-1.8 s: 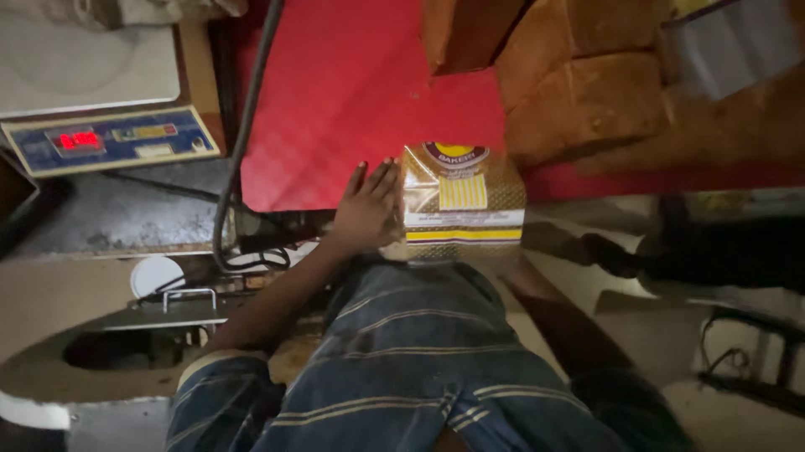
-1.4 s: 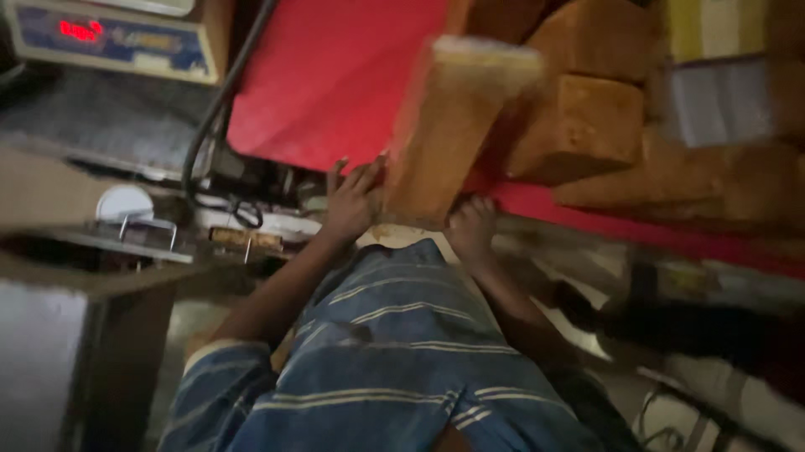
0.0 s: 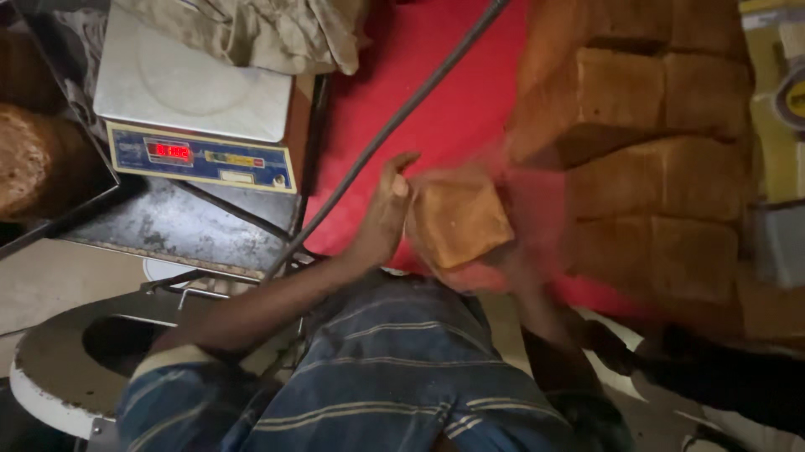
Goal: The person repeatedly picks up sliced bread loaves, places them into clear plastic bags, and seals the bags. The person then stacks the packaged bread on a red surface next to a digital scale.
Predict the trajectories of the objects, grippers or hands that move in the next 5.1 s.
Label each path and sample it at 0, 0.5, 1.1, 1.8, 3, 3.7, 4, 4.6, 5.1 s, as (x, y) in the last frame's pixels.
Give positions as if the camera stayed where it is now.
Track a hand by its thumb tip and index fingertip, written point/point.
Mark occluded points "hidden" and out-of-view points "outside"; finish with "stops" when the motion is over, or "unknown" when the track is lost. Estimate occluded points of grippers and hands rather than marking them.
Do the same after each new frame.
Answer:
bread loaf in printed plastic bag: (460, 223) (481, 17) hidden hidden hidden hidden hidden hidden hidden
brown sliced bread loaf: (589, 107) (589, 107) (589, 107) (589, 107) (586, 96) (555, 160) stops
clear printed bakery bag: (786, 113) (786, 113) (786, 113) (785, 118) (413, 185) (397, 216) (477, 204) (544, 347) (559, 295)
left hand: (400, 179)/(414, 149) (418, 181)/(392, 138) (541, 251)/(548, 197) (765, 242)/(769, 214) (353, 168)/(349, 161) (429, 282)/(453, 225) (452, 291)/(493, 236) (566, 407)/(554, 367) (490, 187)/(496, 195)
right hand: (450, 222)/(464, 206) (432, 61)/(483, 44) (430, 214)/(460, 168) (453, 279)/(473, 226) (501, 135)/(587, 140) (483, 242)/(529, 218) (538, 270)/(544, 273) (562, 371)/(562, 359) (613, 223)/(598, 226)

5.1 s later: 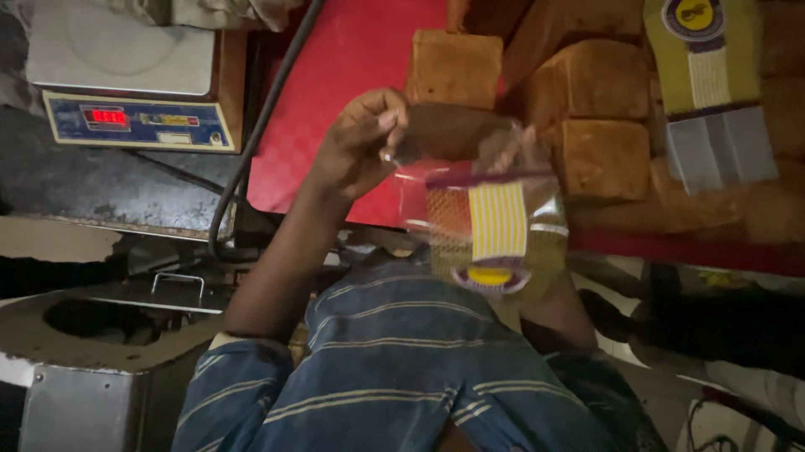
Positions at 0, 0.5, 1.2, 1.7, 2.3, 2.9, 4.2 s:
brown sliced bread loaf: (454, 83) (454, 83) (454, 145) (449, 237) (455, 124) (449, 165) outside
clear printed bakery bag: (484, 226) (491, 102) (457, 150) (450, 243) (458, 117) (455, 157) outside
left hand: (389, 113)/(399, 122) (414, 31)/(414, 48) (394, 168)/(397, 143) (389, 229)/(392, 204) (424, 178)/(424, 160) (404, 73)/(423, 125) (380, 18)/outside
right hand: (524, 146)/(511, 152) (508, 82)/(493, 86) (449, 173)/(444, 179) (438, 253)/(446, 249) (454, 187)/(458, 213) (612, 48)/(590, 86) (442, 197)/(453, 174)

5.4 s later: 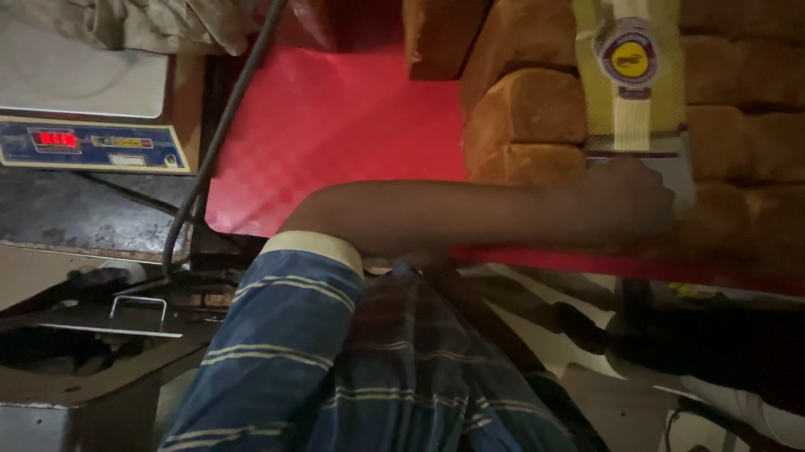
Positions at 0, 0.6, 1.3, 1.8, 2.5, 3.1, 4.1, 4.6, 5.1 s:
brown sliced bread loaf: (444, 35) (445, 18) outside (398, 103) (398, 103) (398, 103) (398, 103) (413, 124) (396, 231)
clear printed bakery bag: (631, 82) (455, 107) (291, 143) (320, 147) (360, 181) (426, 256) (427, 112) (422, 123) (401, 236)
left hand: (643, 226)/(631, 217) (301, 60)/(294, 68) (298, 242)/(314, 203) (331, 232)/(328, 174) (342, 246)/(297, 155) (318, 173)/(323, 183) (363, 55)/(363, 65) (357, 141)/(349, 121) (346, 262)/(340, 236)
right hand: (380, 231)/(399, 193) (383, 143)/(434, 112) (397, 52)/(471, 47) (374, 161)/(449, 146) (345, 277)/(369, 240) (475, 155)/(458, 188) (465, 99)/(466, 96) (429, 145)/(433, 139) (401, 256)/(403, 250)

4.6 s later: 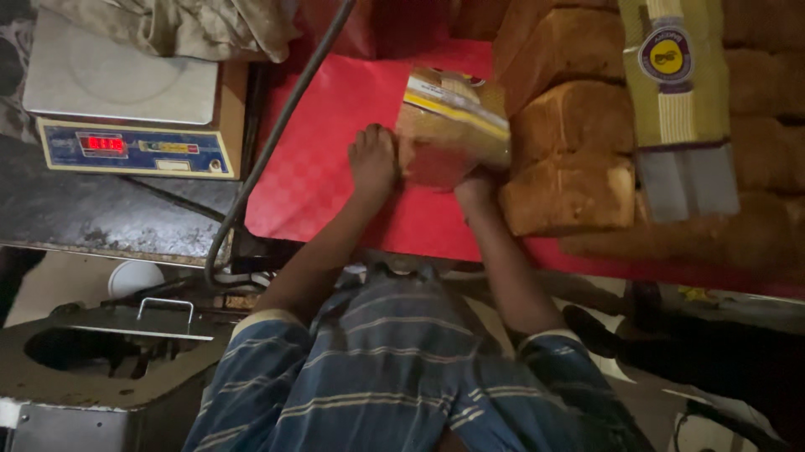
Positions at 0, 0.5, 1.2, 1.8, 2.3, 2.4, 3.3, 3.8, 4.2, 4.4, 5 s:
brown sliced bread loaf: (453, 131) (434, 236) (435, 150) (447, 172) (451, 155) (457, 156) (312, 37) (306, 51) stops
clear printed bakery bag: (453, 128) (433, 240) (436, 136) (451, 163) (456, 144) (466, 145) (312, 37) (306, 51) stops
brown sliced bread loaf: hidden hidden hidden hidden hidden hidden outside outside outside outside (448, 107)
clear printed bakery bag: (672, 82) (672, 82) (672, 82) (672, 82) (672, 82) (672, 82) (672, 82) (672, 82) (672, 82) (672, 82) (673, 98)
left hand: (393, 146)/(386, 126) (381, 266)/(375, 239) (400, 228)/(391, 214) (430, 67)/(442, 112) (418, 233)/(409, 179) (417, 226)/(375, 136) (356, 118)/(279, 81) (348, 184)/(314, 150) (349, 184)/(319, 151) (345, 184)/(317, 153) (686, 234)/(709, 175)
right hand: (462, 150)/(466, 145) (438, 260)/(440, 255) (440, 229)/(448, 236) (581, 37)/(563, 83) (516, 173)/(497, 144) (450, 197)/(454, 180) (423, 37)/(492, 14) (432, 24)/(509, 10) outside (428, 21)/(507, 12) (423, 205)/(471, 177)

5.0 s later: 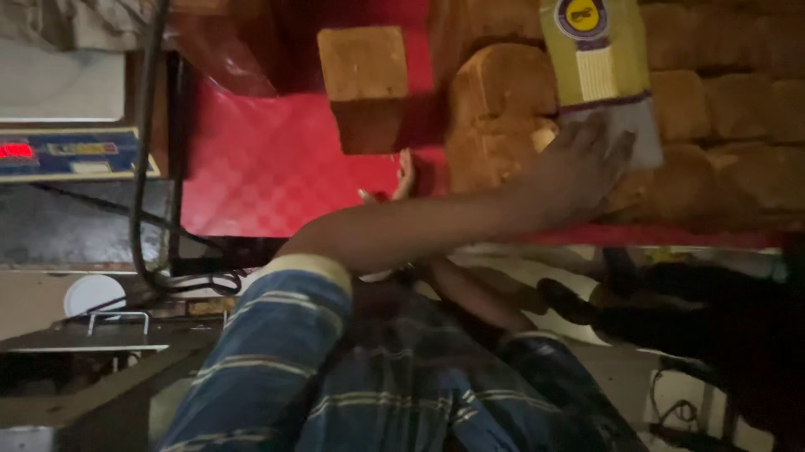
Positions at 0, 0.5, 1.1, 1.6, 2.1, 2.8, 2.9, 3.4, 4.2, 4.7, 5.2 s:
brown sliced bread loaf: (366, 88) (366, 88) (366, 88) (366, 88) (366, 88) (366, 88) (366, 88) (383, 96) (382, 233) (357, 136) (297, 131)
clear printed bakery bag: (596, 56) (589, 55) (305, 112) (339, 155) (361, 156) (417, 171) (402, 122) (388, 94) (381, 234) (355, 128) (313, 114)
left hand: (613, 190)/(629, 129) (610, 154)/(602, 141) (330, 256)/(344, 238) (268, 235)/(249, 142) (341, 268)/(331, 177) (313, 67)/(321, 77) (316, 28)/(324, 50) (334, 118)/(324, 107) (332, 246)/(332, 219) (344, 209)/(335, 209) (239, 9)/(261, 85)
right hand: (364, 186)/(412, 155) (396, 214)/(412, 196) (396, 281)/(410, 236) (381, 192)/(399, 159) (358, 246)/(363, 237) (426, 86)/(418, 104) (432, 56)/(420, 72) (417, 102)/(409, 115) (394, 251)/(405, 255) (385, 214)/(395, 220) outside/(413, 12)

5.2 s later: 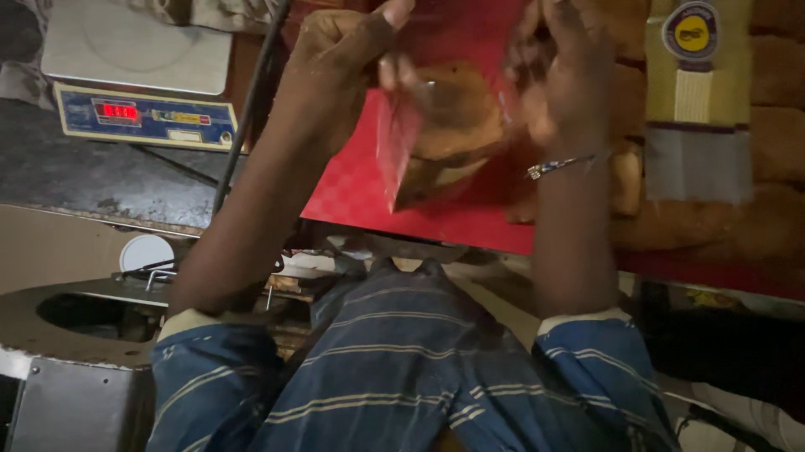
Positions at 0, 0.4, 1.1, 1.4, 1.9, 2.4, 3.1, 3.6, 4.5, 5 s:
brown sliced bread loaf: (447, 132) (350, 85) (301, 67) (298, 56) stops
clear printed bakery bag: (447, 116) (359, 50) (300, 66) (296, 53) stops
clear printed bakery bag: (694, 69) (694, 69) (694, 69) (694, 69) (689, 81) (657, 59) (324, 156) (314, 157) (343, 142) (409, 201)
brown sliced bread loaf: hidden hidden hidden hidden hidden hidden outside outside outside (428, 97)
left hand: (392, 9)/(387, 81) (368, 131)/(382, 136) (337, 149)/(304, 126) (416, 174)/(387, 133) (684, 204)/(678, 193) (670, 71)/(661, 71) (258, 235)/(238, 201) (236, 250)/(238, 214) (279, 220)/(289, 172) (366, 240)/(367, 194)
right hand: outside/(537, 25) (445, 177)/(451, 151) (362, 110)/(379, 91) (422, 209)/(430, 185) (441, 224)/(443, 203) (442, 226)/(443, 206) outside outside (445, 15)/(508, 10) (441, 212)/(463, 183)

